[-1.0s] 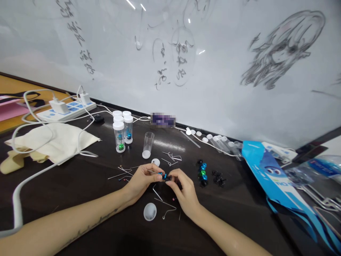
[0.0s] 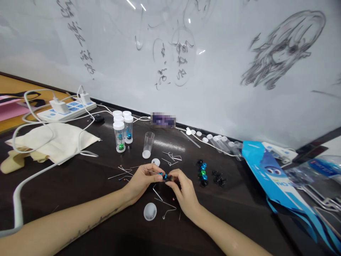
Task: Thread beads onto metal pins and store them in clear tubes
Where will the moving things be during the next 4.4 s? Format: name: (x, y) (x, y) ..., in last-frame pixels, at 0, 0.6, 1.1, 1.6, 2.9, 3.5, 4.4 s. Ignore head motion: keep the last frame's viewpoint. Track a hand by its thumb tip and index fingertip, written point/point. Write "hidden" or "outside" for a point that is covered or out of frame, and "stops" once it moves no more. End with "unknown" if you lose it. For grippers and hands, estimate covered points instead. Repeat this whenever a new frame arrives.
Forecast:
right hand: (169, 179)/(170, 183) (168, 179)/(169, 183) (179, 177)/(169, 175) (170, 180)/(166, 184) (176, 180)/(167, 174) stops

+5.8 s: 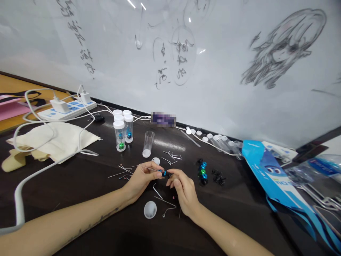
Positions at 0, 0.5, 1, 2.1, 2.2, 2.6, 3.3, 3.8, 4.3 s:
right hand: (176, 178)/(168, 172) (176, 178)/(168, 172) (176, 178)/(168, 172) (175, 177)/(168, 173) (174, 177)/(167, 174) (175, 178)/(168, 172) (176, 177)/(167, 173) (176, 177)/(168, 172) (168, 179)/(167, 181)

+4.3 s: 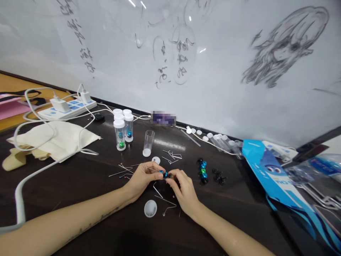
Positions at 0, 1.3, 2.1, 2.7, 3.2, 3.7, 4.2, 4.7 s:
right hand: (169, 178)/(167, 180) (169, 179)/(168, 175) (169, 178)/(168, 175) (169, 179)/(168, 176) (168, 179)/(168, 176) (170, 179)/(169, 175) (177, 176)/(169, 172) (179, 176)/(169, 171)

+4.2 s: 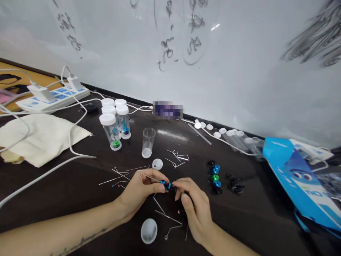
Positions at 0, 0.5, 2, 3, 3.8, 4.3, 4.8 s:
right hand: (184, 194)/(174, 186) (188, 195)/(173, 185) (173, 191)/(172, 190) (176, 188)/(175, 205) (172, 193)/(174, 195) (172, 194)/(175, 199) (174, 193)/(175, 196)

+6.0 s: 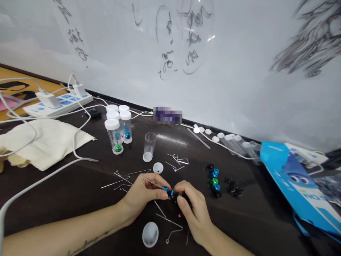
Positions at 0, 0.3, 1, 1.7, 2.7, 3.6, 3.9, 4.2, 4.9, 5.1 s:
right hand: (177, 196)/(175, 200) (175, 197)/(174, 198) (178, 197)/(176, 199) (179, 196)/(177, 194) (173, 200)/(174, 193) (176, 196)/(175, 209) (171, 198)/(172, 196) (174, 194)/(174, 206) (175, 193)/(175, 206) (173, 194)/(173, 199)

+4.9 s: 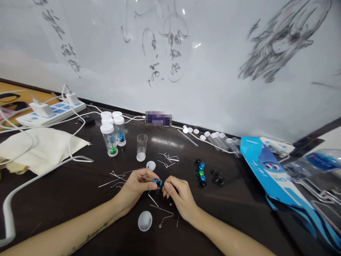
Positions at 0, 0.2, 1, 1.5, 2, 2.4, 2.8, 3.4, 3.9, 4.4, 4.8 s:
right hand: (165, 183)/(165, 195) (163, 184)/(164, 189) (163, 185)/(165, 190) (163, 185)/(164, 186) (163, 186)/(164, 185) (163, 185)/(165, 189) stops

